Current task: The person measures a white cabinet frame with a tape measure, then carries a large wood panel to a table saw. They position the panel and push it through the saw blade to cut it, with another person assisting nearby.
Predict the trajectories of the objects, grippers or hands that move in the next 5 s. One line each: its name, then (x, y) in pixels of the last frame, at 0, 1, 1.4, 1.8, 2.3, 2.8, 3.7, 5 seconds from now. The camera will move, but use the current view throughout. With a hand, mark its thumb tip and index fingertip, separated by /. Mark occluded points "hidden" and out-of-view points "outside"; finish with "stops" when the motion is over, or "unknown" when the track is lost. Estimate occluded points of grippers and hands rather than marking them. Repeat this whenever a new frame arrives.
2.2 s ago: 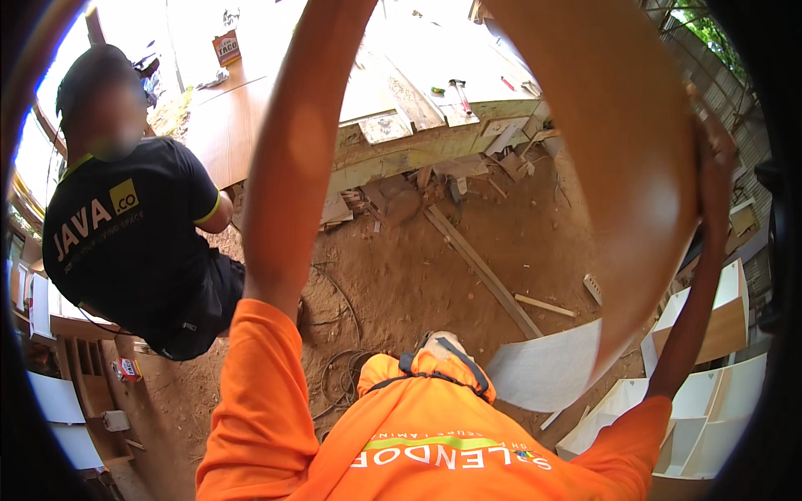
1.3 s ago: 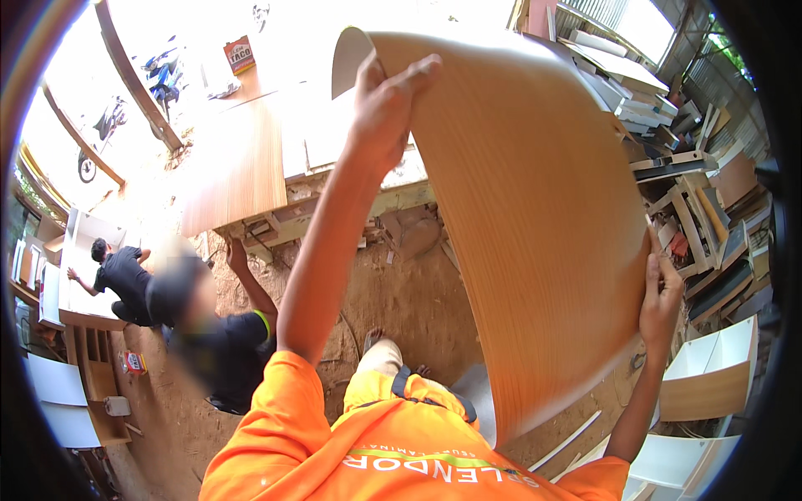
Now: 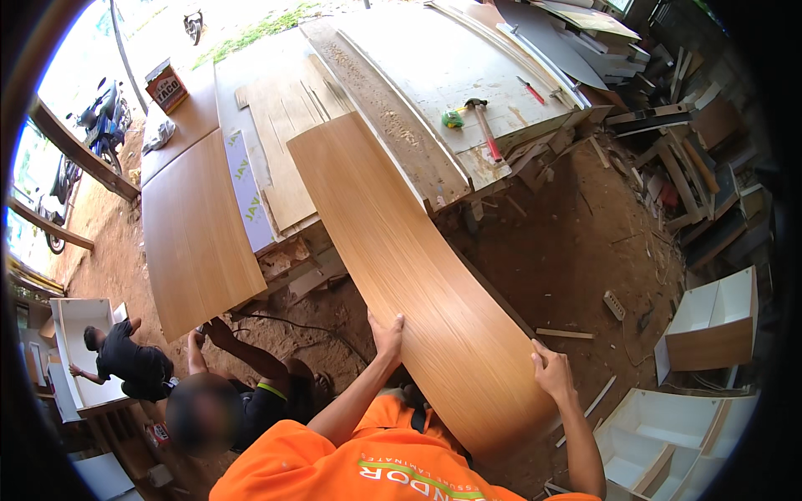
large wood-grain laminate sheet: (432, 301) (420, 286) (414, 279) (406, 272) (392, 240) (378, 227) (366, 210) (361, 209)
left hand: (402, 316)/(374, 308) (390, 304)/(363, 293) (386, 298)/(360, 286) (380, 287)/(355, 276) (359, 247)/(343, 246) (342, 209)/(328, 220) (334, 224)/(314, 231) (353, 254)/(332, 264)
right hand: (536, 355)/(537, 341) (521, 348)/(522, 336) (517, 341)/(518, 330) (511, 331)/(511, 318) (484, 289)/(485, 277) (454, 255)/(465, 264) (432, 237)/(454, 238) (451, 286)/(466, 290)

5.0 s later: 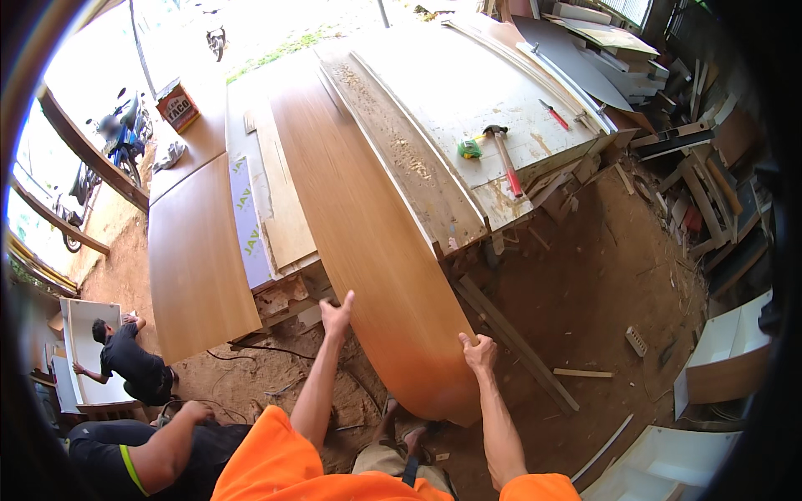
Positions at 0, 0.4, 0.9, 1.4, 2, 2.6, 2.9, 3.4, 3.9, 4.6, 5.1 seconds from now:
large wood-grain laminate sheet: (367, 248) (368, 246) (362, 237) (356, 220) (363, 233) (365, 233) (361, 228) (358, 230) (358, 242) (371, 245) (357, 218)
left hand: (356, 296)/(335, 303) (407, 381)/(400, 380) (366, 304)/(364, 309) (351, 265)/(350, 272) (394, 355)/(392, 356) (356, 284)/(358, 290) (351, 270)/(351, 276) (342, 260)/(343, 263) (339, 257)/(341, 262) (394, 374)/(387, 377) (363, 313)/(357, 315)
right hand: (461, 335)/(477, 338) (453, 322)/(468, 336) (451, 324)/(460, 321) (446, 298)/(452, 311) (446, 292)/(460, 302) (466, 379)/(471, 385) (441, 379)/(434, 386) (433, 378)/(425, 377) (441, 404)/(440, 399) (466, 423)/(475, 417) (444, 381)/(449, 377)

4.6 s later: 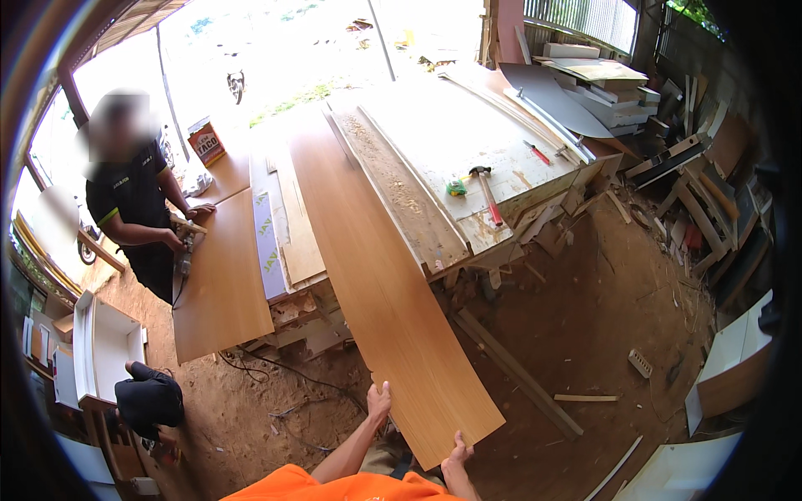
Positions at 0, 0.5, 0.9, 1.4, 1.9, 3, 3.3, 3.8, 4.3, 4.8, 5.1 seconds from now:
large wood-grain laminate sheet: (372, 269) (362, 249) (351, 222) (341, 202) (335, 192) (327, 173) (326, 166) (320, 158) (298, 148) (309, 174) (307, 183)
left hand: (389, 382)/(384, 387) (363, 327)/(359, 331) (341, 269)/(333, 279) (326, 238)/(321, 252) (318, 212)/(307, 227) (307, 217)/(303, 210) (310, 231)/(304, 220) (311, 232)/(305, 219) (313, 231)/(306, 225) (327, 347)/(331, 342) (315, 348)/(314, 339)
right hand: (457, 431)/(466, 427) (434, 387)/(439, 385) (390, 329)/(397, 332) (358, 294)/(359, 301) (346, 267)/(344, 274) (330, 217)/(329, 224) (327, 205)/(326, 213) (318, 187)/(318, 194) (271, 153)/(270, 158) (299, 214)/(300, 221) (310, 247)/(308, 252)

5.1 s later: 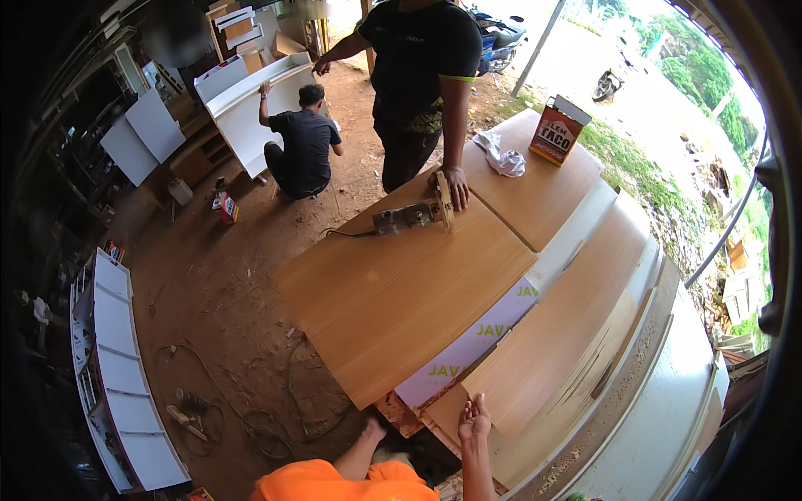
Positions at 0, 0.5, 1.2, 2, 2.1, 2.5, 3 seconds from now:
narrow wood-grain laminate strip: (629, 336) (629, 336) (629, 336) (629, 333) (628, 333) (623, 331) (695, 352)
left hand: (374, 407)/(386, 401) (368, 393)/(384, 390) (493, 369)/(492, 369) (638, 341)/(625, 331) (638, 337)/(623, 328) (626, 328)/(622, 325) (701, 320)/(698, 324)
right hand: (484, 395)/(477, 395) (457, 406)/(451, 405) (470, 431)/(452, 444) (557, 462)/(563, 463) stops

